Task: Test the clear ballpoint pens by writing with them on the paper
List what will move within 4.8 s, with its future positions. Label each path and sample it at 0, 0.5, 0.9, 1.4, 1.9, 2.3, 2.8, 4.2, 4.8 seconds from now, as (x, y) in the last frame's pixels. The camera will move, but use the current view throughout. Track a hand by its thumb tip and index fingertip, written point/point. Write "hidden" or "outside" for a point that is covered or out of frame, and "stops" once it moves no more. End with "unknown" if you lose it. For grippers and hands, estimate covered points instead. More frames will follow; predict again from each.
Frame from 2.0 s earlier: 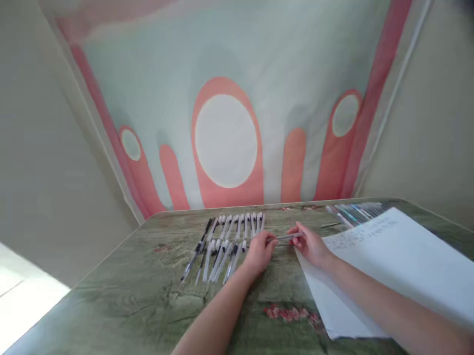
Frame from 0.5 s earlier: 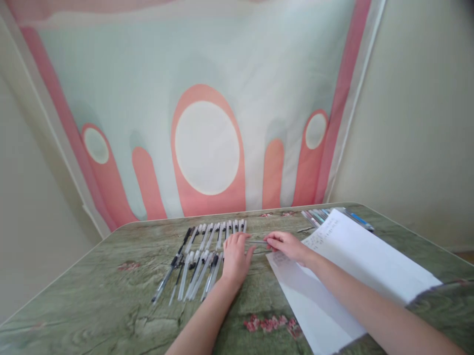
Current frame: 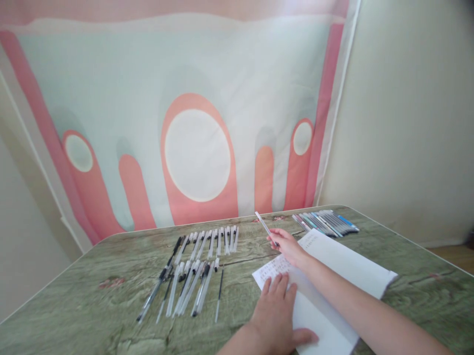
clear ballpoint pen with white cap: (266, 229) (294, 224) (297, 224) (299, 222) (301, 225) (298, 228) stops
clear ballpoint pen barrel: (203, 291) (203, 291) (203, 291) (203, 291) (203, 291) (203, 291) (203, 291) (205, 301) (236, 273)
right hand: (271, 234)/(270, 232) (299, 229)/(299, 229) (302, 230)/(302, 229) (306, 228)/(306, 229) (306, 230)/(306, 229) (260, 248)/(259, 248) (238, 258)/(239, 260) (236, 266)/(236, 269) (237, 267)/(238, 270)

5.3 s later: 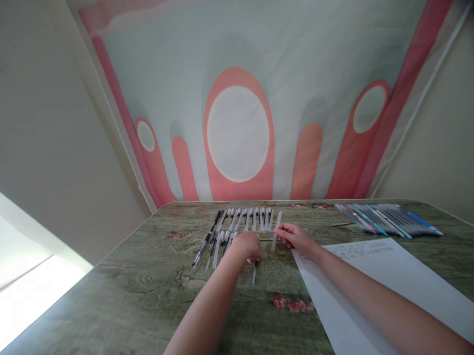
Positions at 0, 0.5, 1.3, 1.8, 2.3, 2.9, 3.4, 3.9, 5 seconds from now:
clear ballpoint pen barrel: (276, 231) (288, 219) (286, 218) (289, 218) stops
thin pen ink refill: (255, 269) (262, 252) (274, 233) (283, 222) hidden hidden hidden hidden hidden
left hand: (258, 262)/(256, 260) (266, 251)/(261, 246) (267, 241)/(268, 241) (285, 222)/(285, 221) (272, 223)/(272, 220) (255, 247)/(254, 243) (272, 223)/(269, 221) (276, 222)/(274, 218) (276, 225)/(275, 220)
right hand: (278, 231)/(277, 236) (288, 218)/(287, 222) (285, 222)/(282, 224) (293, 216)/(292, 217) (294, 215)/(295, 216) (294, 216)/(294, 217) (293, 216)/(293, 218) (290, 218)/(290, 220) (290, 218)/(289, 223)

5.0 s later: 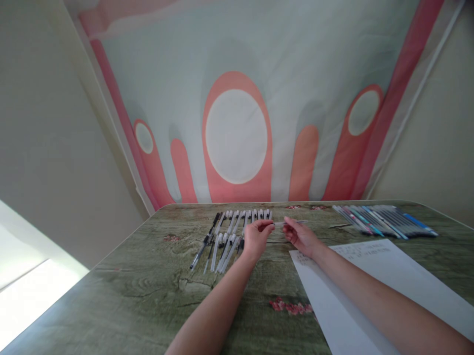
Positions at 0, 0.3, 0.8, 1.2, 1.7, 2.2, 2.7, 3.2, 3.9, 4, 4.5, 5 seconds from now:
left hand: (274, 227)/(273, 222) (276, 229)/(274, 223) (274, 226)/(274, 229) (271, 225)/(272, 228) (277, 231)/(272, 223) (277, 230)/(273, 223) (275, 230)/(274, 225) (274, 228)/(274, 227) (275, 229)/(275, 234) stops

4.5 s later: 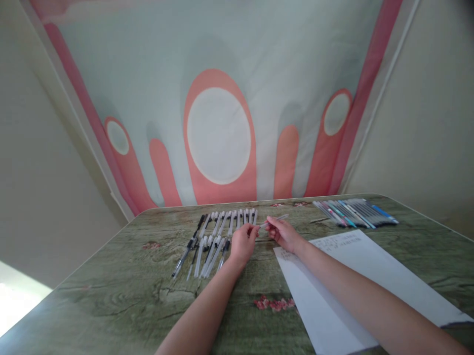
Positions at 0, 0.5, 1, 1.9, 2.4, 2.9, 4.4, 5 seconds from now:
clear ballpoint pen barrel: (272, 222) (272, 221) (267, 221) (317, 219) (354, 227) (352, 227) (354, 228) (354, 222)
left hand: (257, 228)/(258, 234) (262, 231)/(260, 235) (260, 226)/(261, 233) (301, 280)/(297, 265) stops
right hand: (270, 218)/(266, 223) (270, 217)/(267, 223) (268, 224)/(269, 212) (304, 216)/(305, 217) (347, 228)/(348, 230) (347, 229)/(348, 232) (347, 230)/(348, 232) (347, 221)/(349, 224)

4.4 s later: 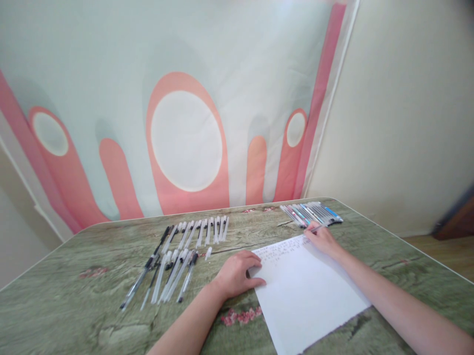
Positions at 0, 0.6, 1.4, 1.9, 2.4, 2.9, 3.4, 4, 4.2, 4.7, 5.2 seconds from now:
clear ballpoint pen barrel: (313, 230) (312, 225) (250, 236) (252, 236) (251, 236) (252, 233) (250, 231) (252, 231) (253, 231) (246, 234) (245, 237)
left hand: (266, 286)/(264, 269) (266, 287)/(264, 270) (263, 283)/(262, 272) (208, 257)/(210, 256) (208, 267)/(211, 265) (237, 243)/(235, 246) (228, 239)/(228, 234) (226, 237)/(228, 239) (226, 237)/(228, 240) (223, 236)/(225, 239) (221, 236)/(224, 237)
right hand: (307, 232)/(308, 234) (306, 225)/(308, 227) (247, 230)/(244, 235) (247, 230)/(243, 235) (247, 230)/(243, 236) (251, 227)/(246, 232) (254, 224)/(248, 228) (254, 224)/(249, 227) (255, 224)/(250, 228) (250, 232)/(243, 231) (244, 236)/(239, 233)

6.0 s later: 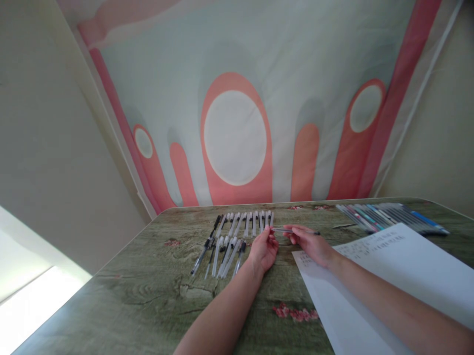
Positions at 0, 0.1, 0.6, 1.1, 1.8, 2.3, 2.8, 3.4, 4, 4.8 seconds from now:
clear ballpoint pen barrel: (294, 231) (294, 231) (294, 232) (294, 231) (295, 231) (298, 226) (293, 226) (285, 227) stops
small white pen cap: hidden hidden hidden hidden hidden (256, 244) (267, 229) stops
left hand: (268, 226)/(271, 228) (268, 226)/(270, 227) (268, 226)/(271, 227) (268, 227)/(270, 227) (267, 226)/(271, 226) (260, 238)/(257, 238) (272, 236)/(272, 232) (266, 226)/(266, 226) (268, 227)/(267, 226) (268, 230)/(266, 223)
right hand: (294, 231)/(288, 226) (294, 230)/(287, 226) (295, 231)/(287, 226) (294, 231)/(286, 227) (295, 230)/(287, 225) (302, 225)/(293, 221) (301, 225)/(294, 222) (299, 228)/(294, 224) (302, 223)/(290, 225) (297, 227)/(286, 225)

